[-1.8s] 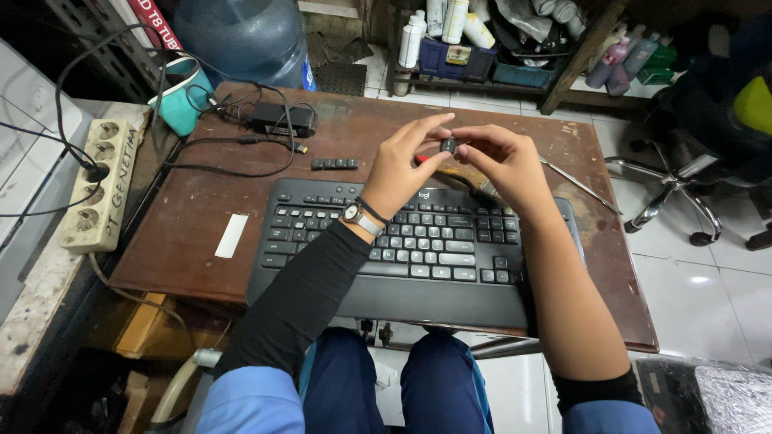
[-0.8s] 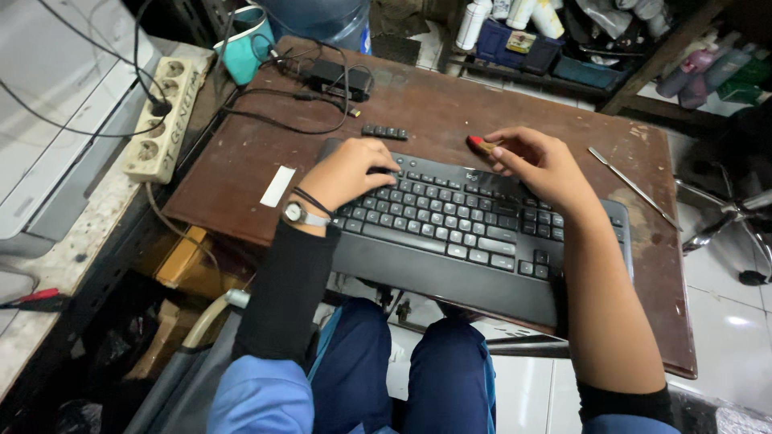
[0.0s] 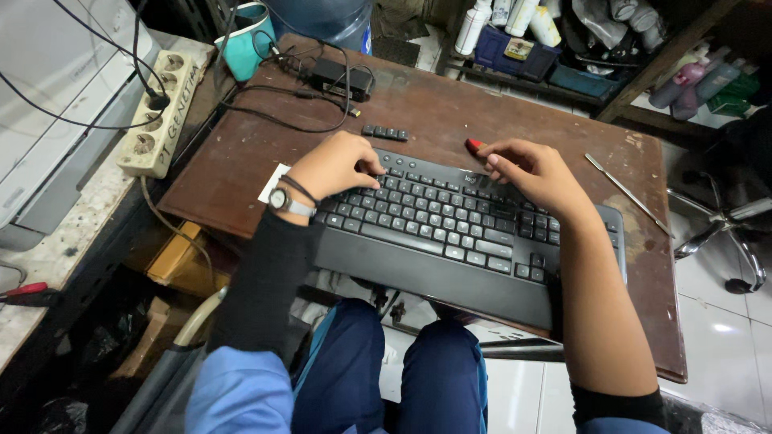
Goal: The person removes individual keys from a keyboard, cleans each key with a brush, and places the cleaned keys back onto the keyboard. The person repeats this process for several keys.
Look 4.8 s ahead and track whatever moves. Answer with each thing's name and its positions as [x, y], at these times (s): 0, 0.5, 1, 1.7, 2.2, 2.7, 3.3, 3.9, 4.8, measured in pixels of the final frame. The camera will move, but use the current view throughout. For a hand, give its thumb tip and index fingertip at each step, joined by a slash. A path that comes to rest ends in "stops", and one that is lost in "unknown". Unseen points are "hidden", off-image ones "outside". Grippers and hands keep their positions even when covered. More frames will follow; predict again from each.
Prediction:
wooden paintbrush with red tip: [511, 165] [524, 173] [524, 173] [524, 173] [524, 173] [514, 169] [581, 120] [605, 103] [585, 111]
black keycap: [402, 135] [402, 135] [402, 135] [402, 135] [402, 135] [439, 126] [505, 111] [500, 121] [492, 124]
left hand: [376, 188]/[377, 178] [384, 188]/[388, 172] [378, 192]/[383, 154] [381, 180]/[380, 175] [385, 148]/[383, 146] [413, 137]/[411, 124] [508, 125]/[511, 103] [502, 131]/[507, 108] [494, 134]/[500, 118]
right hand: [491, 159]/[483, 152] [447, 186]/[448, 181] [388, 185]/[386, 169] [386, 185]/[388, 177] [403, 163]/[408, 159] [511, 180]/[526, 173] [497, 115]/[548, 112] [538, 89]/[578, 99] [518, 102]/[553, 110]

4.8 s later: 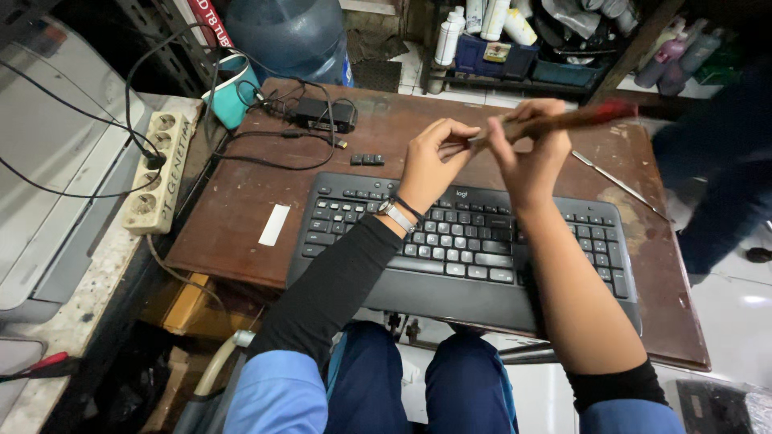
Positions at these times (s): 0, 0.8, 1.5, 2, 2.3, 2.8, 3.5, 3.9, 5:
wooden paintbrush with red tip: [552, 123] [558, 143] [553, 123] [580, 105] [577, 100] [597, 110] [489, 156] [473, 168] [477, 169]
black keycap: [472, 141] [469, 146] [477, 145] [476, 142] [478, 144] [471, 136] [356, 186] [346, 202] hidden
left hand: [475, 150]/[477, 134] [478, 152]/[480, 131] [476, 154]/[477, 140] [482, 152]/[477, 136] [489, 150]/[486, 143] [477, 140]/[476, 135] [359, 195]/[359, 179] [357, 207]/[362, 194] [356, 204]/[350, 208]
right hand: [491, 119]/[525, 122] [485, 136]/[524, 133] [496, 116]/[531, 117] [520, 104]/[546, 109] [526, 102]/[539, 110] [528, 107]/[550, 111] [481, 171]/[502, 162] [475, 179]/[493, 173] [472, 182]/[491, 174]

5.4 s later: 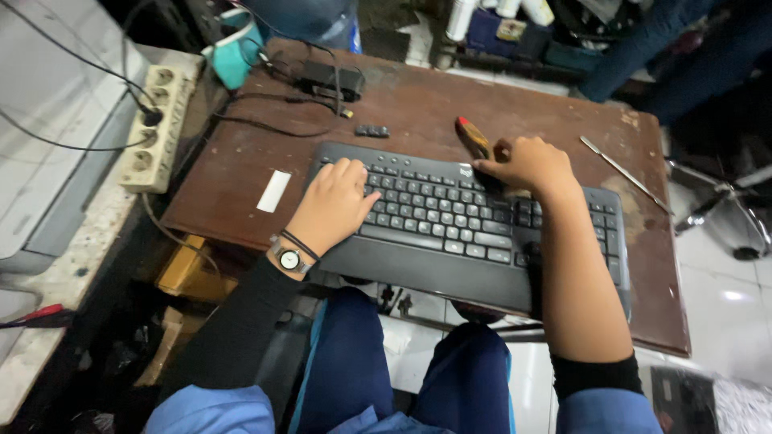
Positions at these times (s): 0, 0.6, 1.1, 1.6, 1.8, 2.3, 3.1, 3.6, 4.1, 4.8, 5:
wooden paintbrush with red tip: [489, 151] [514, 118] [622, 76] [610, 72] [633, 79] [532, 117] [574, 88] [588, 81] [576, 85] [536, 106] [543, 91]
black keycap: [384, 131] [384, 131] [390, 130] [469, 84] [474, 104] [474, 106] [474, 110] [489, 110] [483, 108] [465, 113] [479, 112]
left hand: [378, 197]/[361, 179] [368, 175]/[364, 165] [394, 138]/[395, 129] [482, 94]/[482, 74] [484, 114]/[484, 87] [480, 109]/[505, 74] [490, 122]/[488, 68] [494, 124]/[494, 70] [486, 118]/[491, 69] [481, 116]/[489, 64] [483, 120]/[491, 71]
right hand: [478, 164]/[498, 158] [502, 138]/[522, 127] [595, 67]/[590, 72] [567, 70]/[573, 75] [562, 69]/[595, 72] [477, 112]/[514, 103] [507, 96]/[548, 83] [523, 92]/[562, 78] [511, 93]/[549, 81] [476, 113]/[520, 100] [498, 99]/[541, 84]

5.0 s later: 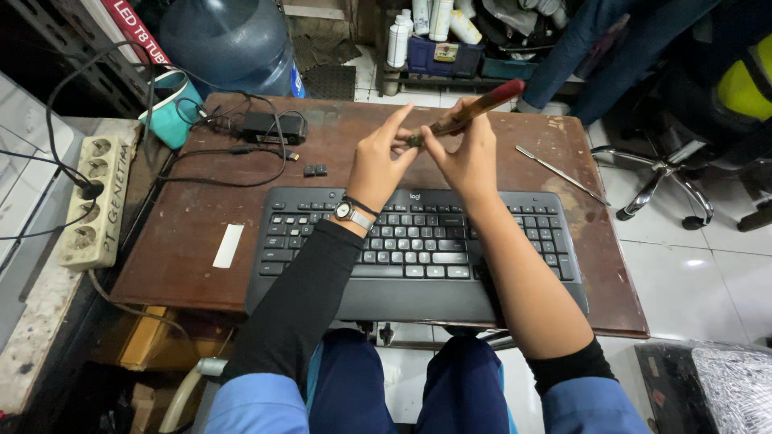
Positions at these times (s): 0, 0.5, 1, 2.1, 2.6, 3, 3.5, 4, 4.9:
wooden paintbrush with red tip: [462, 117] [474, 106] [482, 107] [463, 124] [515, 104] [499, 115] [468, 121] [462, 143] [454, 153]
black keycap: [411, 141] [418, 143] [413, 139] [405, 147] [414, 133] [411, 137] [408, 134] [404, 131] [296, 210]
left hand: [417, 147]/[413, 103] [424, 149]/[420, 112] [428, 146]/[420, 109] [419, 150]/[412, 104] [420, 140]/[420, 125] [422, 145]/[410, 99] [419, 145]/[422, 121] [408, 139]/[406, 116] [292, 222]/[297, 202]
right hand: [424, 128]/[458, 111] [442, 129]/[466, 108] [444, 129]/[470, 110] [418, 139]/[449, 121] [454, 110]/[490, 103] [431, 128]/[469, 114] [418, 136]/[452, 115] [449, 164]/[471, 147] [446, 174]/[462, 148]

